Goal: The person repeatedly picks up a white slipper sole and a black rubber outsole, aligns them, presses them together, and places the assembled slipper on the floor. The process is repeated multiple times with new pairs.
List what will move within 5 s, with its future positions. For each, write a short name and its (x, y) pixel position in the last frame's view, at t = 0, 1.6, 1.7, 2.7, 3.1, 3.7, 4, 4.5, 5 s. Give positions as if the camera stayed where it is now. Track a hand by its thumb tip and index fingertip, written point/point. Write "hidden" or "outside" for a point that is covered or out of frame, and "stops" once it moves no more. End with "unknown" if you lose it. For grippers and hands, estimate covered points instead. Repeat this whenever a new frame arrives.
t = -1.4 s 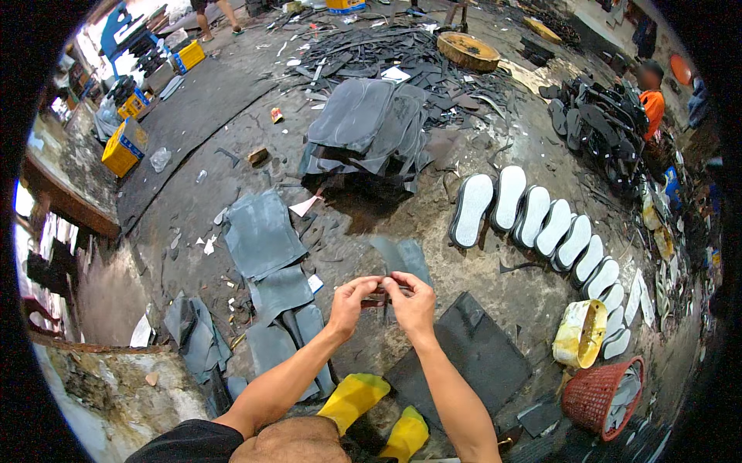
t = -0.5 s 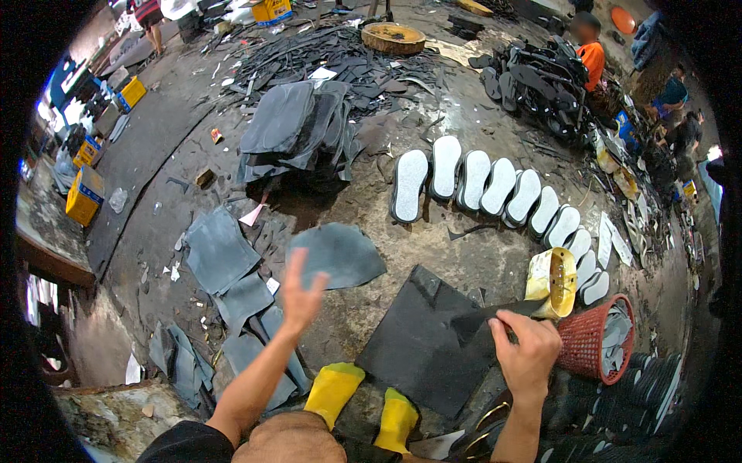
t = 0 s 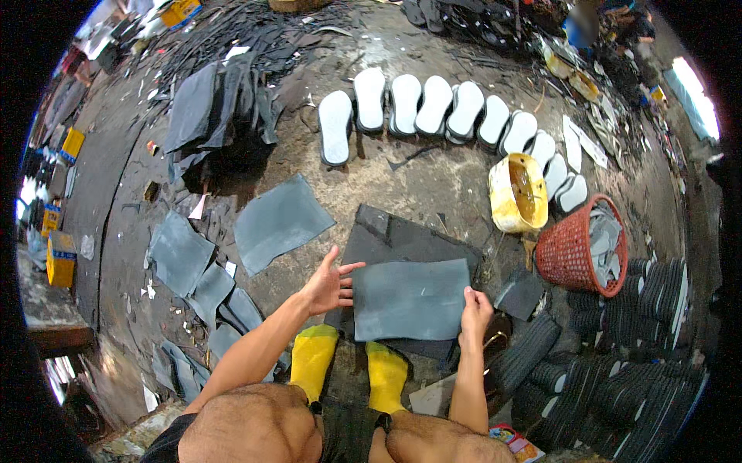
black and grey rubber sheet: (410, 300) (403, 282) (403, 282) (403, 282) (403, 282) (403, 282) (403, 282) (395, 281) (407, 247)
white and black slipper sole: hidden (444, 88) (447, 82) (413, 288) (391, 309) (397, 311) (403, 312) (394, 311) (404, 234)
left hand: (342, 251)/(367, 266) (337, 300)/(336, 279) (339, 297)/(338, 275) (354, 271)/(356, 262) (341, 293)/(339, 285) (370, 317)/(379, 306) (376, 317)/(388, 307) (366, 323)/(380, 311) (356, 243)/(380, 249)
right hand: (465, 292)/(468, 293) (440, 96)/(438, 78) (448, 88)/(448, 70) (473, 287)/(472, 283) (436, 326)/(443, 311) (434, 325)/(442, 312) (462, 323)/(476, 317) (471, 323)/(474, 317) (437, 299)/(445, 275)

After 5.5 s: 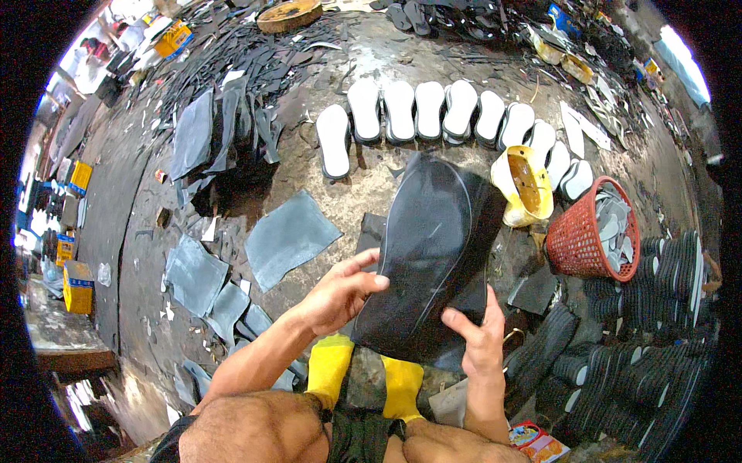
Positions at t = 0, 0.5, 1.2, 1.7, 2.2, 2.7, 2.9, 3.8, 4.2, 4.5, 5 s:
black and grey rubber sheet: (431, 260) (416, 299) (399, 312) (397, 311) (425, 301) (437, 301) (423, 294) (405, 281) stops
white and black slipper sole: (420, 249) (421, 278) (393, 308) (385, 306) (415, 279) (424, 275) (418, 271) (406, 251) stops
white and black slipper sole: hidden hidden hidden hidden hidden hidden hidden (528, 108) (499, 178) (435, 249) (407, 300)
left hand: (390, 282)/(402, 254) (393, 328)/(405, 284) (399, 301)/(403, 266) (387, 289)/(393, 263) (359, 259)/(381, 245) (393, 312)/(405, 297) (383, 309)/(403, 292) (355, 331)/(363, 314) (371, 266)/(368, 242) (366, 265)/(366, 247) (351, 292)/(349, 286)
right hand: (445, 310)/(461, 277) (467, 272)/(479, 259) (459, 282)/(471, 260) (446, 300)/(451, 245) (378, 365)/(379, 346) (466, 254)/(468, 247) (486, 209)/(487, 201) (529, 115)/(529, 104) (468, 192)/(477, 181) (482, 233)/(488, 219) (452, 297)/(458, 283)

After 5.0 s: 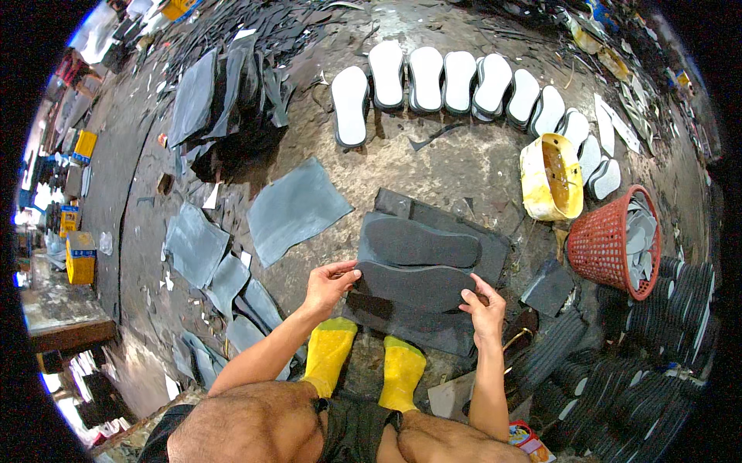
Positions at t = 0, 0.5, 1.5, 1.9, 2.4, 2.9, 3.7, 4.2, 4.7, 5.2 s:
black and grey rubber sheet: (417, 264) (417, 264) (420, 277) (422, 304) (416, 270) (419, 264) (419, 264) (418, 281) (484, 239) (476, 251)
white and black slipper sole: (422, 243) (422, 243) (424, 250) (425, 248) (426, 245) (422, 243) (422, 243) (416, 259) hidden hidden
white and black slipper sole: (417, 286) (415, 286) (430, 282) (440, 273) (486, 293) (418, 285) (427, 286) (425, 299) hidden hidden
left hand: (358, 273)/(356, 264) (359, 273)/(356, 266) (403, 298)/(414, 275) (413, 309)/(424, 280) (393, 278)/(412, 258) (362, 281)/(359, 271) (402, 305)/(413, 288) (404, 316)/(414, 289) (421, 295)/(427, 249) (406, 266)/(429, 268)
right hand: (465, 289)/(473, 273) (461, 290)/(471, 281) (491, 311)/(493, 305) (495, 313)/(500, 303) (533, 299)/(559, 278) (460, 289)/(477, 273) (460, 288)/(479, 275) (506, 302)/(508, 297) (487, 291)/(514, 264) (503, 301)/(523, 257)

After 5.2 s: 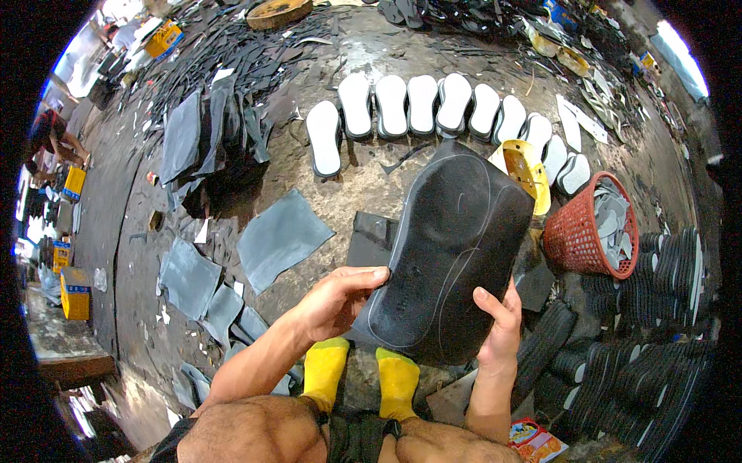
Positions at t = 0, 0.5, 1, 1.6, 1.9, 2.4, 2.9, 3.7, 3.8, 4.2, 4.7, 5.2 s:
black and grey rubber sheet: (446, 255) (427, 290) (412, 323) (405, 321) (407, 324) (389, 327) (397, 264) (397, 264) (397, 264) (394, 283) (199, 129) (211, 131)
left hand: (381, 273)/(403, 273) (394, 320)/(406, 278) (382, 341)/(393, 304) (376, 345)/(382, 314) (371, 347)/(378, 315) (392, 302)/(395, 275) (343, 312)/(335, 291) (373, 329)/(372, 299) (369, 318)/(360, 291) (346, 306)/(350, 306) (206, 209)/(216, 209) (287, 247)/(258, 225)
right hand: (476, 294)/(491, 254) (476, 254)/(497, 226) (469, 281)/(484, 273) (467, 279)/(474, 273) (469, 274)/(479, 264) (423, 276)/(426, 269) (409, 267)/(411, 248) (463, 233)/(469, 217) (475, 235)/(477, 225) (463, 273)/(460, 270) (458, 268)/(462, 255) (418, 286)/(423, 274)

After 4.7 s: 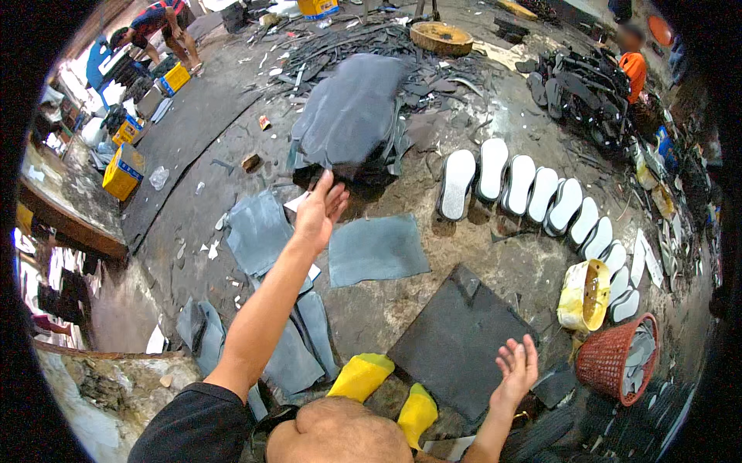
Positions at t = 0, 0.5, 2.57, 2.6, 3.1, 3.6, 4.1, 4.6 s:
black and grey rubber sheet: (376, 250) (392, 249) (477, 334) stops
white and black slipper sole: (565, 205) (565, 205) (562, 205) (562, 205) (558, 201) (532, 228) (513, 321) (450, 355)
left hand: (332, 188)/(336, 192) (387, 261)/(370, 228) (463, 293)/(469, 285) (451, 283)/(457, 275) (335, 291)/(335, 272) (448, 299)/(465, 278) (449, 294)/(454, 293) (411, 326)/(407, 319)
right hand: (521, 346)/(525, 336) (480, 347)/(484, 338) (555, 208)/(565, 223) (551, 209)/(567, 225) (550, 204)/(556, 215) (534, 240)/(528, 234) (562, 347)/(565, 330) (480, 378)/(489, 369)

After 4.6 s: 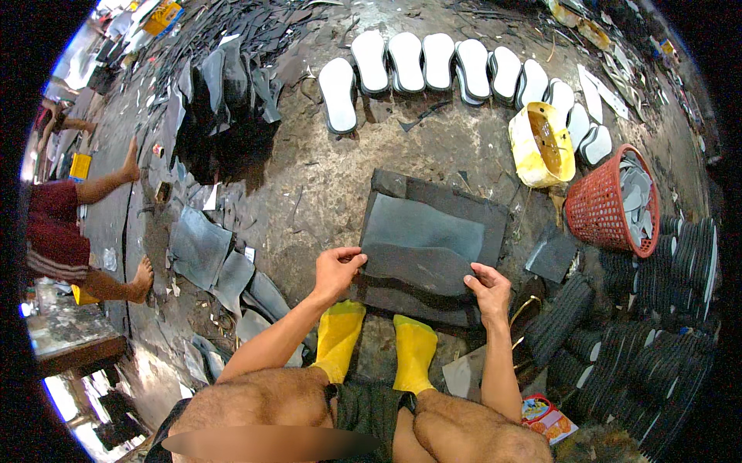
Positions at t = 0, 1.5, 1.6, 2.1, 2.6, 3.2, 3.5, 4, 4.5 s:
black and grey rubber sheet: (423, 235) (423, 235) (423, 235) (423, 235) (427, 240) (450, 226) (428, 249) (417, 286) (416, 301)
white and black slipper sole: (417, 270) (417, 269) (417, 270) (422, 271) (417, 227) (434, 224) (417, 245) (409, 272) (410, 294)
left hand: (364, 257)/(359, 252) (361, 256)/(359, 254) (361, 257)/(359, 254) (401, 282)/(412, 268) (382, 235)/(401, 242) (403, 252)/(416, 234) (415, 295)/(422, 254) (407, 308)/(415, 270) (407, 314)/(421, 279)
right hand: (466, 279)/(472, 265) (464, 282)/(471, 264) (464, 282)/(471, 265) (468, 280)/(476, 264) (501, 279)/(483, 264) (473, 268)/(485, 239) (499, 235)/(538, 191) (474, 244)/(485, 232) (449, 228)/(456, 202)

